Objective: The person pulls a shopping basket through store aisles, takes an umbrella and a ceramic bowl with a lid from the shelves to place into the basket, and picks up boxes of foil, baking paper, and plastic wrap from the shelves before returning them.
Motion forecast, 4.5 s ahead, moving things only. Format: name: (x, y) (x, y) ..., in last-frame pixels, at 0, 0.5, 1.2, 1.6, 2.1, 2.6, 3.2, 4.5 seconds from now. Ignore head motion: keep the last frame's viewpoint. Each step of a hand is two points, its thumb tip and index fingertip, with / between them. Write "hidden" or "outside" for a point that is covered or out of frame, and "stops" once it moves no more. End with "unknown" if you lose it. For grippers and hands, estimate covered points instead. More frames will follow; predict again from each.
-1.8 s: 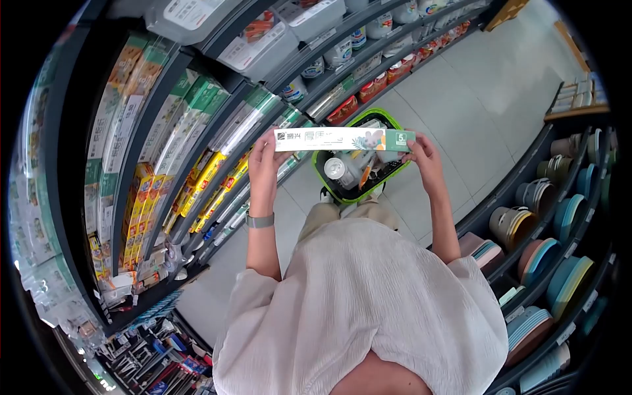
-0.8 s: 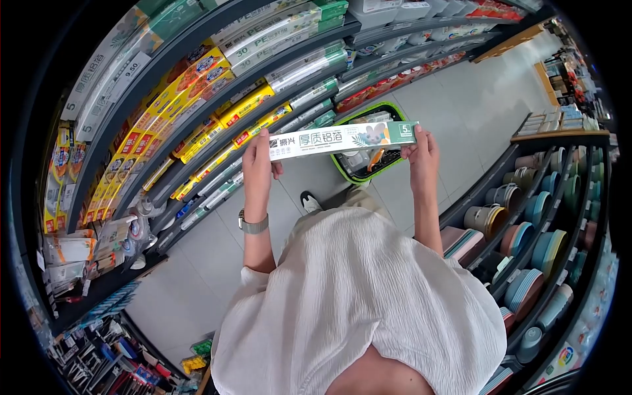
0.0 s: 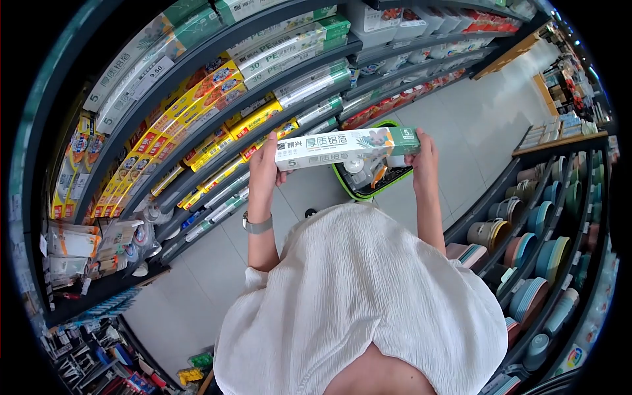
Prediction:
white and green aluminum foil box: (347, 146) (341, 148) (312, 142) (331, 121) (335, 116) (308, 135) (242, 119) (157, 89)
left hand: (273, 135)/(288, 154) (270, 146)/(279, 149) (246, 167)/(239, 150) (266, 156)/(250, 133) (263, 148)/(264, 145) (246, 182)/(242, 177) (172, 182)/(168, 181) (120, 166)/(98, 165)
right hand: (420, 129)/(413, 139) (410, 132)/(403, 134) (379, 133)/(384, 119) (399, 115)/(405, 98) (403, 100)/(394, 91) (368, 97)/(360, 95) (310, 93)/(313, 79) (238, 42)/(253, 20)

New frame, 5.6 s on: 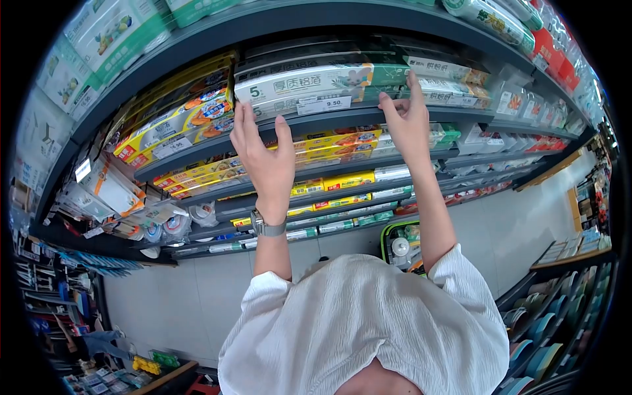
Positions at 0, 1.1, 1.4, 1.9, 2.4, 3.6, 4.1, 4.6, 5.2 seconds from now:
white and green aluminum foil box: (324, 81) (348, 80) stops
white and orange baking paper box: (418, 232) (418, 232) (418, 232) (418, 232) (418, 232) (440, 241) (473, 235) (493, 218) (485, 206)
left hand: (281, 121)/(251, 103) (337, 240)/(335, 240) (336, 257)/(332, 257) (349, 257)/(344, 259) (411, 251)/(407, 252) (440, 234)/(435, 233) (489, 200)/(487, 198) (496, 207)/(496, 191) (491, 184)/(486, 170)
right hand: (384, 96)/(410, 75) (413, 252)/(411, 252) (405, 314)/(403, 316) (426, 300)/(422, 303) (431, 259)/(428, 263) (449, 250)/(445, 253) (497, 263)/(497, 259) (528, 235)/(529, 230) (529, 218)/(526, 210)

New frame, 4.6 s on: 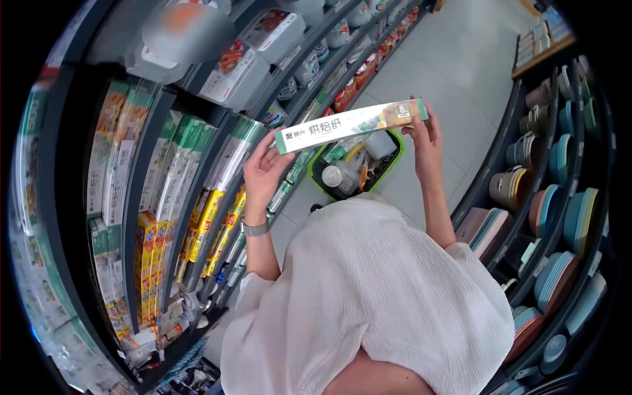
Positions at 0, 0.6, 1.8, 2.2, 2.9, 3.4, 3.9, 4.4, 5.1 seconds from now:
white and orange baking paper box: (352, 122) (309, 134) (284, 135) (254, 144) (222, 161) (111, 143) (118, 150) (119, 148) (103, 167)
left hand: (292, 155)/(280, 128) (231, 167)/(219, 149) (215, 190)/(200, 180) (202, 218)/(179, 209) (185, 230)/(168, 228) (107, 226)/(92, 235) (110, 228)/(95, 239) (114, 229)/(98, 237) (208, 212)/(205, 209)
right hand: (415, 117)/(419, 100) (381, 101)/(372, 89) (356, 91)/(347, 72) (316, 93)/(308, 72) (265, 129)/(266, 106) (109, 132)/(114, 82) (117, 135)/(118, 89) (120, 137)/(119, 89) (291, 149)/(290, 143)

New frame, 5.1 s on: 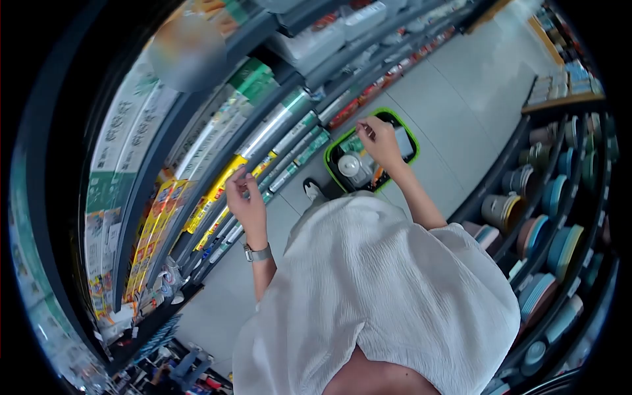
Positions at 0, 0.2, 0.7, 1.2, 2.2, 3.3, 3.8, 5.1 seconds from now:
white and green PE plastic wrap box: (368, 138) (368, 138) (368, 138) (368, 138) (371, 138) (364, 135) (368, 136) (404, 133)
left hand: (250, 177)/(245, 173) (293, 191)/(293, 190) (302, 225)/(299, 226) (313, 220)/(311, 223) (340, 162)/(341, 164) (338, 151)/(338, 152) (343, 144)/(343, 146) (375, 139)/(364, 129)
right hand: (361, 130)/(361, 124) (396, 172)/(397, 171) (409, 206)/(407, 210) (396, 177)/(395, 182) (358, 140)/(365, 149) (355, 133)/(356, 136) (362, 137)/(361, 141) (468, 125)/(462, 114)

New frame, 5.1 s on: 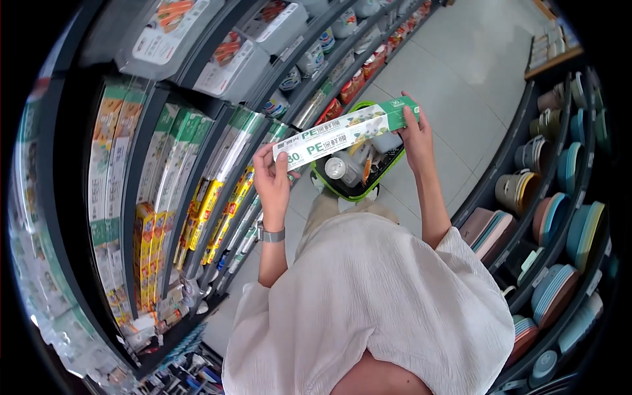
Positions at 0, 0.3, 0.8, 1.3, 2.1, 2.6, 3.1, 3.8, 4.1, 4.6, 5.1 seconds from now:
white and green PE plastic wrap box: (345, 132) (306, 142) (256, 148) (236, 165) (213, 181) (193, 179) (170, 164) stops
left hand: (285, 154)/(278, 146) (245, 185)/(233, 171) (203, 203)/(186, 186) (187, 216)/(171, 199) (170, 232)/(167, 222) (169, 234)/(166, 233) (158, 221)/(143, 226) (172, 214)/(151, 219) (173, 219)/(157, 219) (252, 198)/(252, 195) (307, 200)/(309, 201)
right hand: (405, 107)/(401, 94) (369, 108)/(367, 87) (311, 121)/(316, 87) (283, 143)/(287, 109) (227, 144)/(232, 126) (193, 146)/(203, 133) (168, 133)/(173, 111) (176, 139)/(179, 111) (191, 142)/(192, 116) (364, 151)/(365, 151) (403, 215)/(401, 220)

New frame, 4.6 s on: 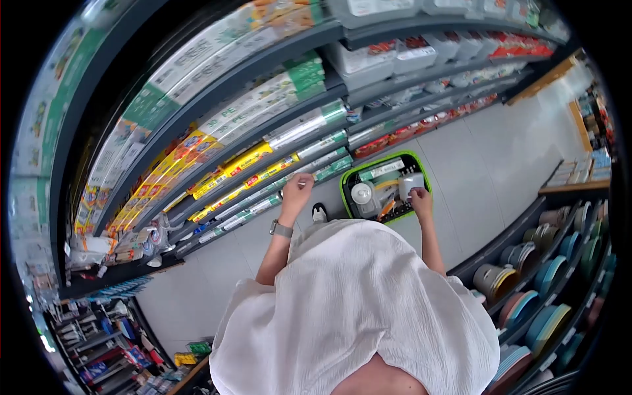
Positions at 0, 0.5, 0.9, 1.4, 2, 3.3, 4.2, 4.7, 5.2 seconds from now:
white and green PE plastic wrap box: (381, 170) (381, 170) (381, 170) (381, 170) (383, 172) (419, 194) (400, 176) (346, 159) (336, 159)
left hand: (310, 179)/(310, 176) (340, 208)/(340, 209) (350, 193)/(347, 196) (365, 177)/(362, 178) (371, 176)/(366, 179) (423, 167)/(417, 151) (339, 172)/(334, 150) (271, 178)/(259, 150) (268, 181)/(252, 150)
right hand: (412, 190)/(411, 190) (406, 259)/(402, 263) (393, 229)/(390, 232) (377, 185)/(376, 188) (384, 172)/(375, 176) (429, 227)/(430, 219) (463, 192)/(464, 185) (429, 172)/(431, 159) (417, 172)/(421, 155)

